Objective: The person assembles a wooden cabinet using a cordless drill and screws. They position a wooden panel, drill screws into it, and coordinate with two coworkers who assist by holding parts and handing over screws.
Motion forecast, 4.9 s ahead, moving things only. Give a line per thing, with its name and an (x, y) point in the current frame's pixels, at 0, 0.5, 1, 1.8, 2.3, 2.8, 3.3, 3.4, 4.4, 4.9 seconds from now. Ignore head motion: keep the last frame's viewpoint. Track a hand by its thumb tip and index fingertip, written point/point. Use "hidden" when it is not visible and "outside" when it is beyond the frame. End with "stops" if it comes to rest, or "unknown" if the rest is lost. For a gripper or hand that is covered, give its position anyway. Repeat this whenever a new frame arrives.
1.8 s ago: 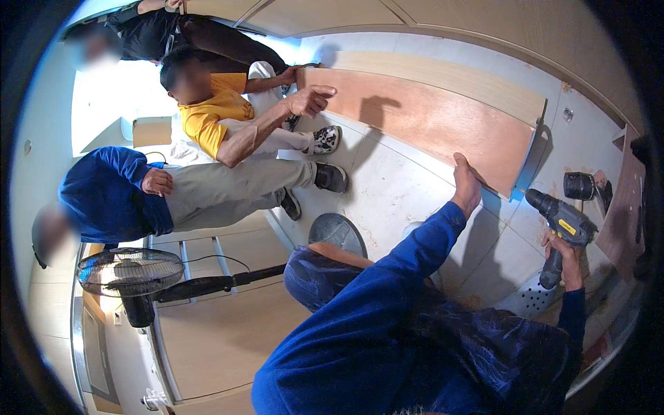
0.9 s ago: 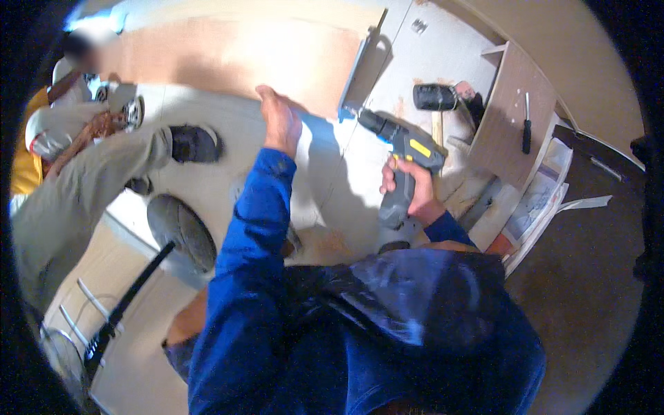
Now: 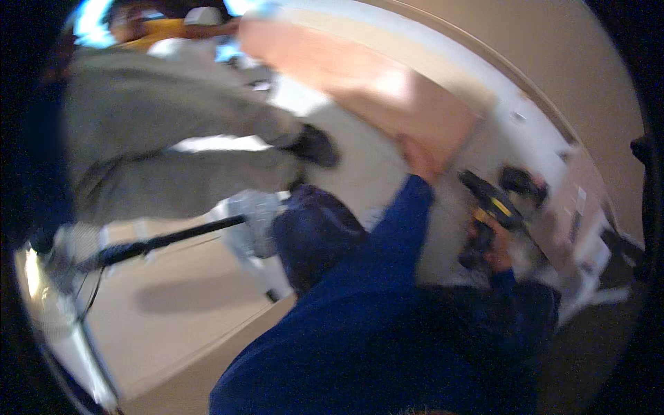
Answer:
grey and yellow cordless drill: (496, 209) (481, 200) (466, 199) (467, 186) (465, 197) (474, 189) (461, 179) (461, 178) (477, 189) (466, 184)
long wooden panel with metal brackets: (368, 83) (356, 83) (347, 78) (326, 80) (337, 81) (337, 81) (340, 65) (338, 69) (350, 66) (359, 66)
left hand: (400, 131)/(426, 117) (386, 128)/(403, 130) (360, 131)/(388, 141) (356, 134)/(368, 135) (362, 132)/(371, 134) (360, 134)/(368, 136) (381, 119)/(387, 129) (382, 128)/(381, 137) (420, 69)/(399, 73) (413, 61)/(389, 62)
right hand: (481, 216)/(475, 213) (470, 207)/(458, 203) (458, 210)/(447, 205) (462, 197)/(457, 201) (454, 205)/(448, 208) (464, 201)/(462, 204) (445, 207)/(440, 210) (444, 198)/(441, 201) (463, 200)/(458, 203) (456, 193)/(449, 188)

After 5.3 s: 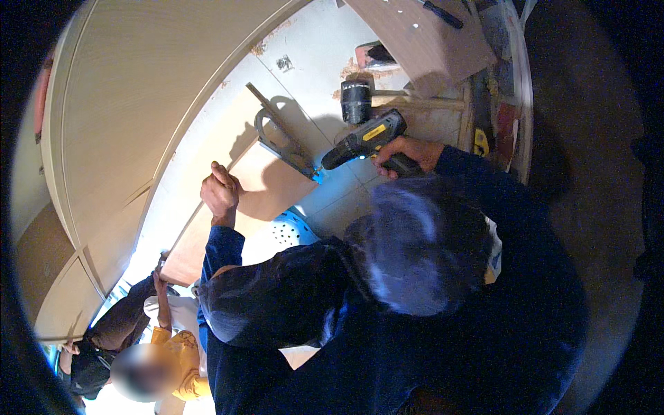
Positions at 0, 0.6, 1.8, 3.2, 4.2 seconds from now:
grey and yellow cordless drill: (373, 135) (378, 128) (361, 119) (392, 141) (417, 206)
long wooden panel with metal brackets: (218, 223) (223, 214) (233, 215) (231, 215) hidden
left hand: (213, 160)/(231, 184) (222, 159)/(233, 178) (223, 163)/(233, 181) (229, 165)/(236, 178) (233, 158)/(228, 152)
right hand: (378, 164)/(376, 166) (382, 151)/(384, 156) (372, 148)/(379, 155) (392, 170)/(395, 177) (405, 260)/(422, 222)

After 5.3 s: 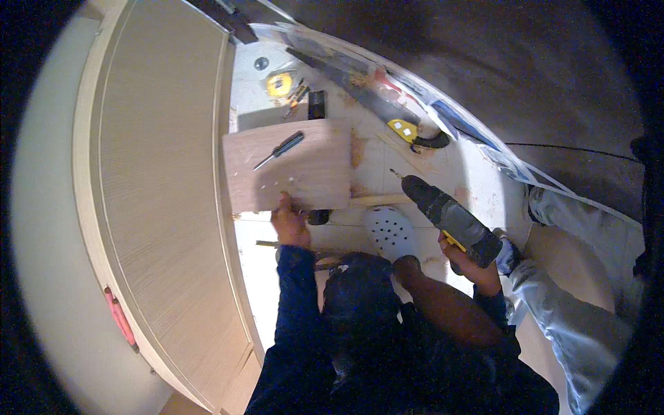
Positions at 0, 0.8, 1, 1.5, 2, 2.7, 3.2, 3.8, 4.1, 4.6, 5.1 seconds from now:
grey and yellow cordless drill: (456, 223) (496, 246) (493, 248) (499, 250) (482, 264) (466, 257) (488, 233) (506, 214) (497, 219) (494, 233) (490, 244)
small brown wooden stool: (288, 166) (295, 162) (295, 162) (295, 162) (295, 162) (295, 162) (295, 162) (306, 147) (306, 148) (285, 163) (294, 163)
hand saw with yellow and black handle: (371, 102) (368, 135) (381, 136) (384, 146) (388, 147) (393, 157) (402, 151) stops
left hand: (283, 193)/(289, 195) (418, 168)/(423, 156) (430, 177)/(429, 170) (440, 209)/(440, 202) (427, 209)/(426, 202) (411, 214)/(408, 206) (397, 216)/(400, 204) (293, 190)/(291, 181) (260, 173)/(267, 166) (227, 139)/(238, 143) (248, 129)/(255, 136)
right hand: (440, 246)/(443, 236) (493, 234)/(471, 239) (495, 239)/(474, 242) (492, 249)/(472, 249) (487, 258)/(472, 250) (481, 264)/(483, 238) (489, 255)/(493, 232) (488, 227)/(483, 213) (481, 246)/(478, 227) (478, 255)/(477, 240) (473, 263)/(470, 252)

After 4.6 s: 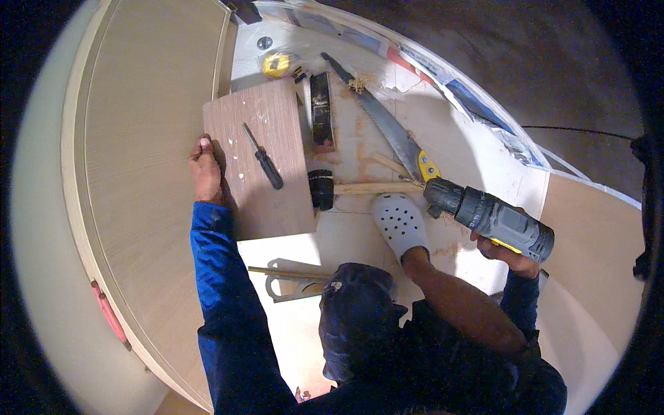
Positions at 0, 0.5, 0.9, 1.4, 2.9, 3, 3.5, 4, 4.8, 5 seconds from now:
grey and yellow cordless drill: (498, 221) (494, 233) (464, 249) (447, 238) (304, 307) (304, 304) (302, 298) (298, 291) (289, 291) (286, 291)
long wooden panel with metal brackets: (296, 353) (296, 353) (296, 353) (296, 353) (296, 353) (249, 384) (250, 391) (259, 390) stops
small brown wooden stool: (261, 158) (271, 156) (282, 134) (269, 160) (248, 218) stops
left hand: (204, 138)/(216, 141) (225, 126)/(234, 131) (239, 104)/(243, 105) (232, 139)/(225, 124) (301, 358)/(302, 339) (299, 356)/(297, 337) (288, 347)/(279, 326) (295, 341)/(288, 316) stops
right hand: (481, 247)/(478, 230) (475, 256)/(472, 243) (441, 269)/(443, 251) (427, 264)/(428, 240) (315, 322)/(316, 321) (316, 319)/(318, 319) (314, 312)/(315, 312) (311, 302)/(319, 299) (303, 299)/(306, 296) (302, 300)/(302, 297)

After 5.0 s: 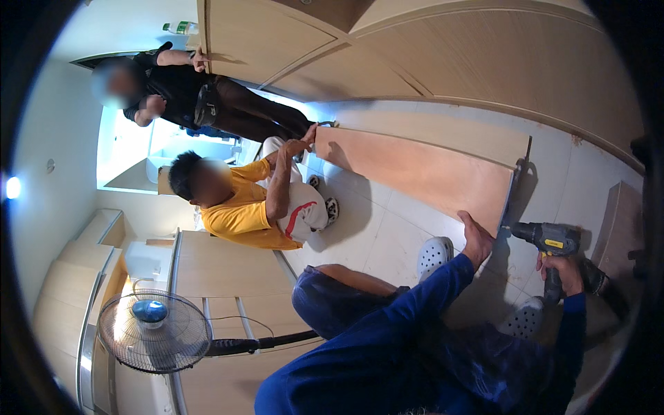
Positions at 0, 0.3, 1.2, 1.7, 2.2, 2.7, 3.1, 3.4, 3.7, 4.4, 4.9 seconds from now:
grey and yellow cordless drill: (554, 241) (554, 244) (553, 242) (544, 268) (546, 255) (544, 269) (537, 277) (542, 265) (557, 238) (544, 269) (550, 253)
long wooden panel with metal brackets: (423, 171) (423, 170) (435, 175) stops
right hand: (546, 259)/(541, 255) (546, 264)/(541, 256) (543, 263)/(542, 264) (527, 277)/(522, 279) (531, 276)/(530, 279) (532, 276)/(525, 279) (519, 284)/(512, 285) (525, 279)/(522, 283) (547, 260)/(544, 260) (532, 278)/(525, 281) (534, 273)/(531, 275)

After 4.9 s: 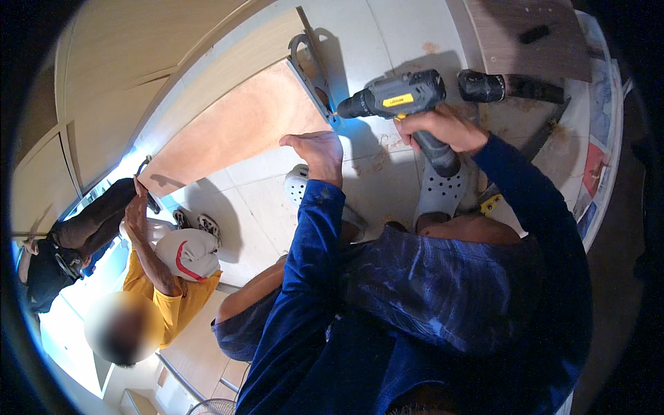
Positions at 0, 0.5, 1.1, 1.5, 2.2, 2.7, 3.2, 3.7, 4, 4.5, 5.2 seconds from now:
grey and yellow cordless drill: (403, 98) (406, 92) (407, 92) (395, 75) (393, 77) (413, 123) (407, 137) (412, 100) (413, 110) (405, 83) (414, 126)
right hand: (400, 131)/(399, 134) (405, 119)/(404, 126) (407, 120)/(410, 130) (403, 106)/(408, 111) (403, 106)/(412, 111) (402, 146)/(398, 150) (391, 160)/(388, 161) (407, 126)/(407, 135) (407, 132)/(401, 136) (405, 114)/(414, 126) (402, 148)/(397, 152)

